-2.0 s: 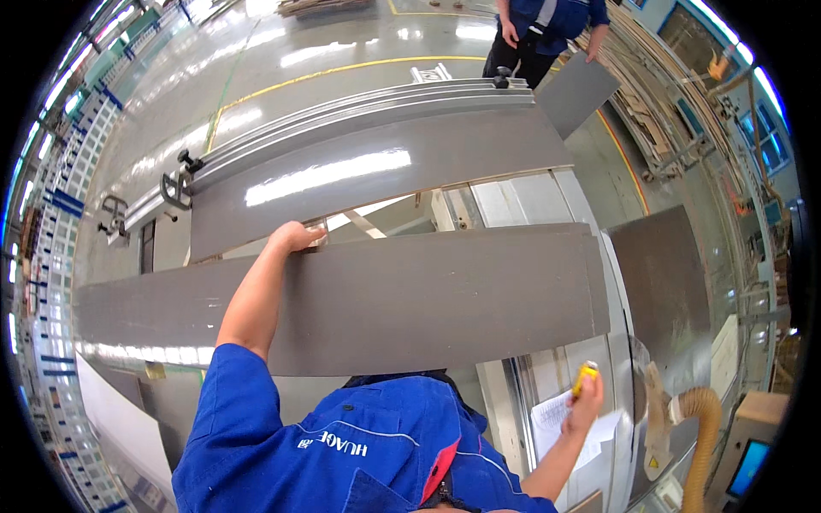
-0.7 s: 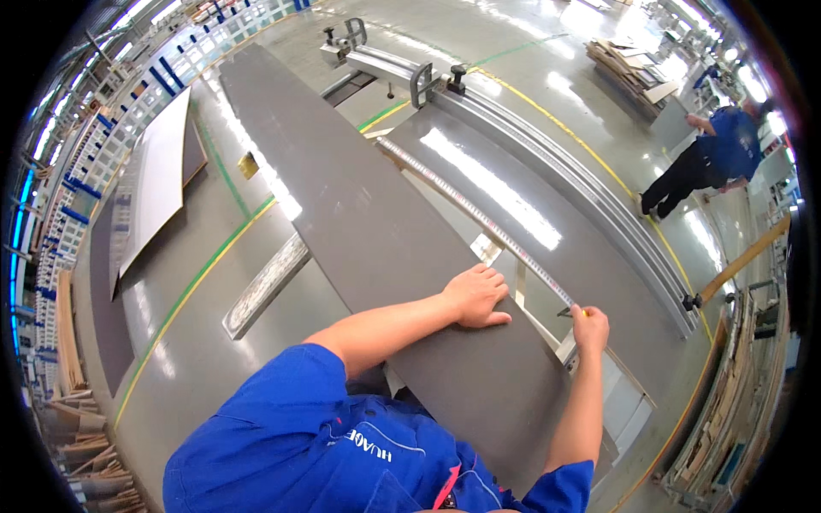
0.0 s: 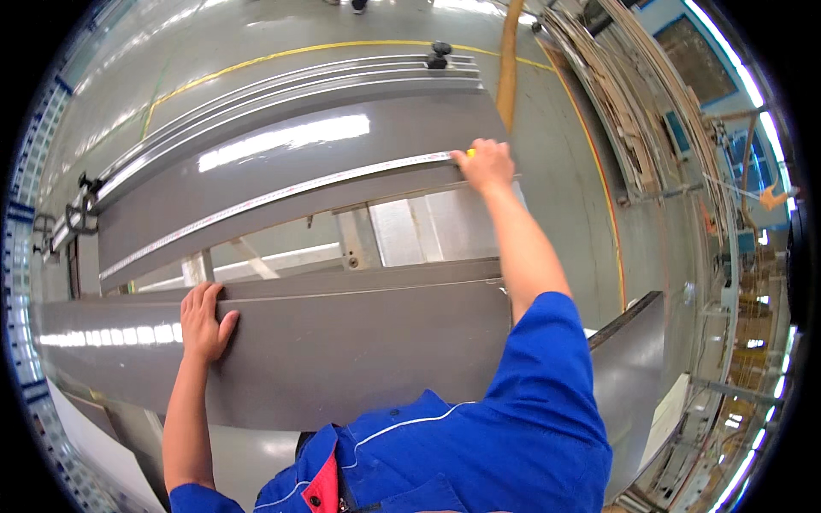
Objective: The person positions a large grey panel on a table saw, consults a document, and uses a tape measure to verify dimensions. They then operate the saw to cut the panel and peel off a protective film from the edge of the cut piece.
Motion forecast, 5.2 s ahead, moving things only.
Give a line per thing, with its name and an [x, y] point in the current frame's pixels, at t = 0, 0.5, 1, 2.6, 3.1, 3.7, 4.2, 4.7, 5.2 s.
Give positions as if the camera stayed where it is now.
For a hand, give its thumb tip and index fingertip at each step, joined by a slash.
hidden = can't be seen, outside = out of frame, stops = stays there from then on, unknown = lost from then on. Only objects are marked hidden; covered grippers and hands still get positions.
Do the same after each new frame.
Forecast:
yellow tape measure: [472, 154] [531, 164] [528, 158] [345, 478] [344, 479] [362, 499] outside outside [445, 510]
left hand: [232, 311]/[216, 284] [221, 319]/[208, 293] [221, 316]/[206, 288] [313, 420]/[326, 399] [311, 418]/[327, 400] [341, 442]/[362, 436] [430, 468]/[450, 466] [443, 463]/[444, 460] [468, 426]/[463, 420]
right hand: [452, 154]/[473, 151] [520, 160]/[534, 164] [513, 157]/[528, 158] [354, 462]/[356, 464] [358, 461]/[357, 465] [374, 489]/[382, 479] outside outside/[465, 511] [460, 501]/[476, 503]

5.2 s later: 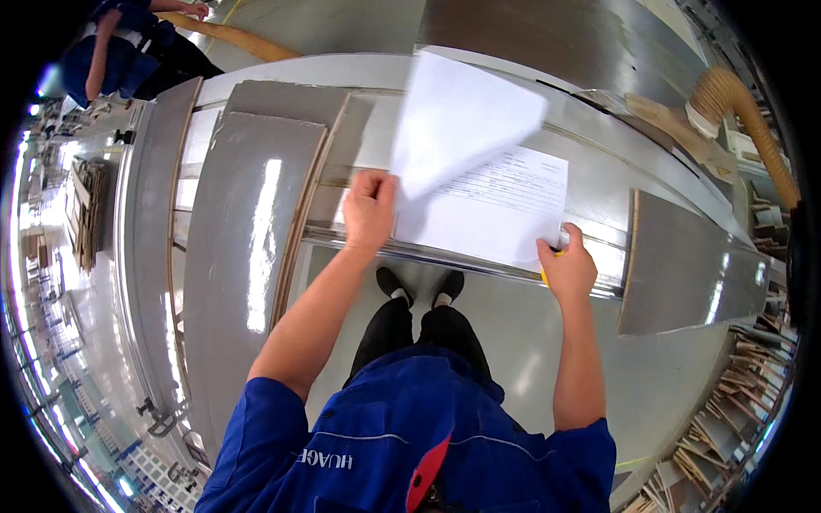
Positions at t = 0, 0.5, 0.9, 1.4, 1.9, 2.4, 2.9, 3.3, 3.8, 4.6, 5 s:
left hand: [393, 180]/[385, 183] [364, 166]/[354, 167] [352, 165]/[343, 170] [334, 153]/[327, 159] [341, 122]/[332, 127] [349, 142]/[340, 145] [353, 148]/[344, 151] [349, 148]/[341, 150] [352, 152]/[344, 154] [357, 152]/[350, 153] [365, 154]/[356, 157]

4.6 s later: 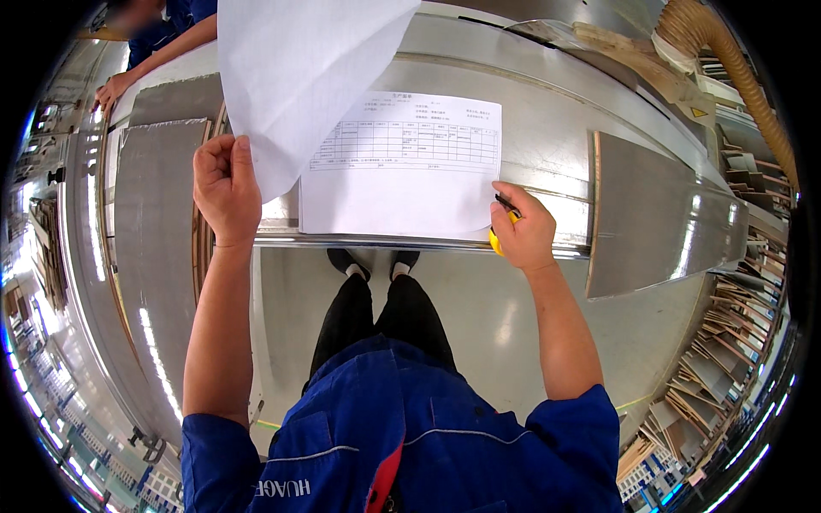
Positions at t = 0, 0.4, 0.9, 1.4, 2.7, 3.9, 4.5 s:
left hand: [241, 139]/[235, 142] [249, 139]/[242, 145] [253, 140]/[245, 142] [264, 146]/[256, 150] [287, 154]/[279, 154] stops

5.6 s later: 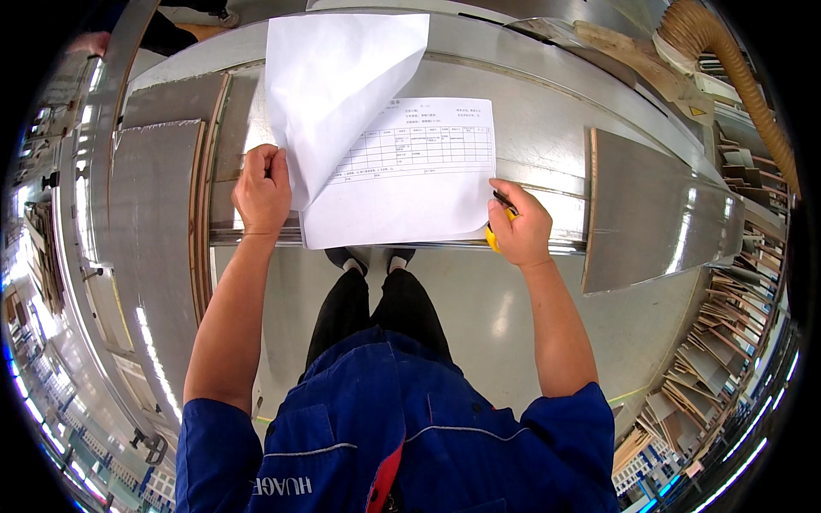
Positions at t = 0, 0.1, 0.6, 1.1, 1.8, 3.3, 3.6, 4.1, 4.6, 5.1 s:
yellow tape measure: [494, 235] [494, 234] [495, 235] [495, 235] [491, 226] [417, 124] [414, 133] [414, 133] [414, 133] hidden
white printed paper document: [387, 162] [387, 161] [389, 162] [388, 162] [395, 168] [393, 150] [366, 182] stops
left hand: [282, 152]/[273, 153] [282, 152]/[273, 153] [282, 154]/[274, 152] [282, 153]/[274, 152] [311, 193]/[307, 186] [335, 203]/[316, 186] [310, 323]/[283, 306] [272, 404]/[260, 396] [270, 422]/[261, 416] [242, 417]/[231, 412]
right hand: [493, 202]/[495, 184] [493, 202]/[495, 184] [493, 202]/[494, 184] [493, 202]/[495, 183] [489, 197]/[492, 180] [404, 116]/[416, 90] [415, 423]/[365, 390] outside [172, 412]/[141, 390] [142, 207]/[126, 172]

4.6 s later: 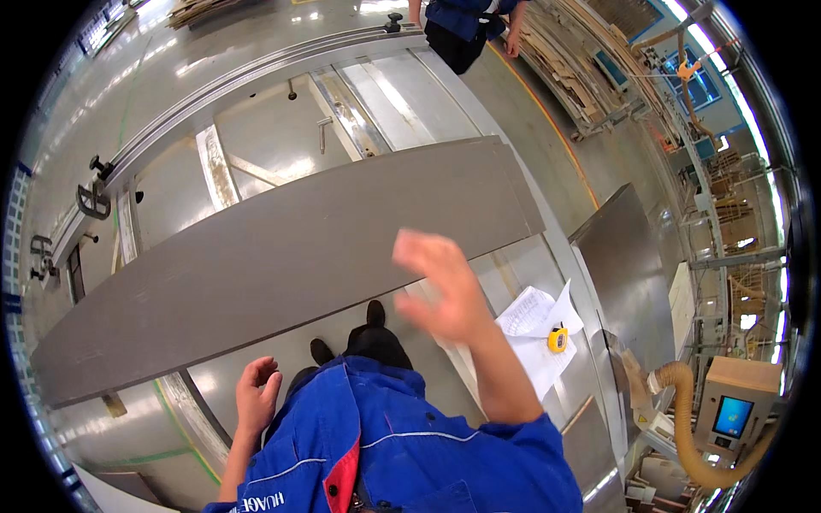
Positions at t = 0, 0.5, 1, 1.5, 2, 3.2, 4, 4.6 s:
long glossy grey panel: [269, 265] [269, 265] [338, 237] [355, 244] [372, 232] [397, 221] [392, 209] [399, 200]
left hand: [277, 375]/[270, 360] [292, 349]/[283, 333] [325, 314]/[315, 295] [445, 164]/[430, 153] [459, 158]/[438, 160] [469, 152]/[439, 159] [466, 179]/[464, 152] [468, 178]/[463, 150]
right hand: [407, 305]/[413, 261] [437, 178]/[451, 150] [463, 153]/[482, 141] [473, 143]/[475, 154] [475, 143]/[475, 152] [488, 159]/[494, 157] [476, 151]/[483, 162] [480, 150]/[483, 154]

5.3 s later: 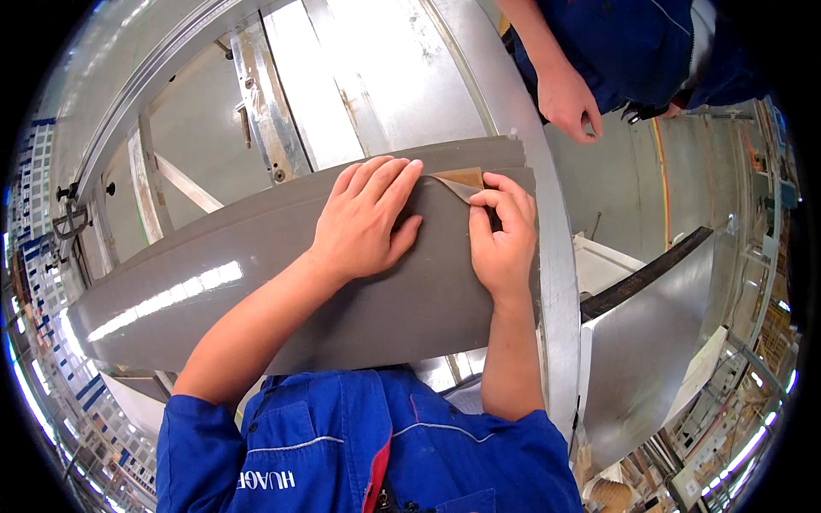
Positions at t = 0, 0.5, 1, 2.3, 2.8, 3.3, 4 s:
left hand: [410, 218]/[421, 164] [418, 214]/[435, 176] [413, 214]/[428, 189] [416, 210]/[439, 171] [412, 196]/[412, 168] [432, 184]/[411, 174] [441, 169]/[400, 177]
right hand: [481, 206]/[480, 200] [464, 197]/[459, 177] [465, 202]/[460, 189] [464, 187]/[488, 167] [428, 179]/[489, 165] [450, 160]/[486, 164] [470, 150]/[485, 171]

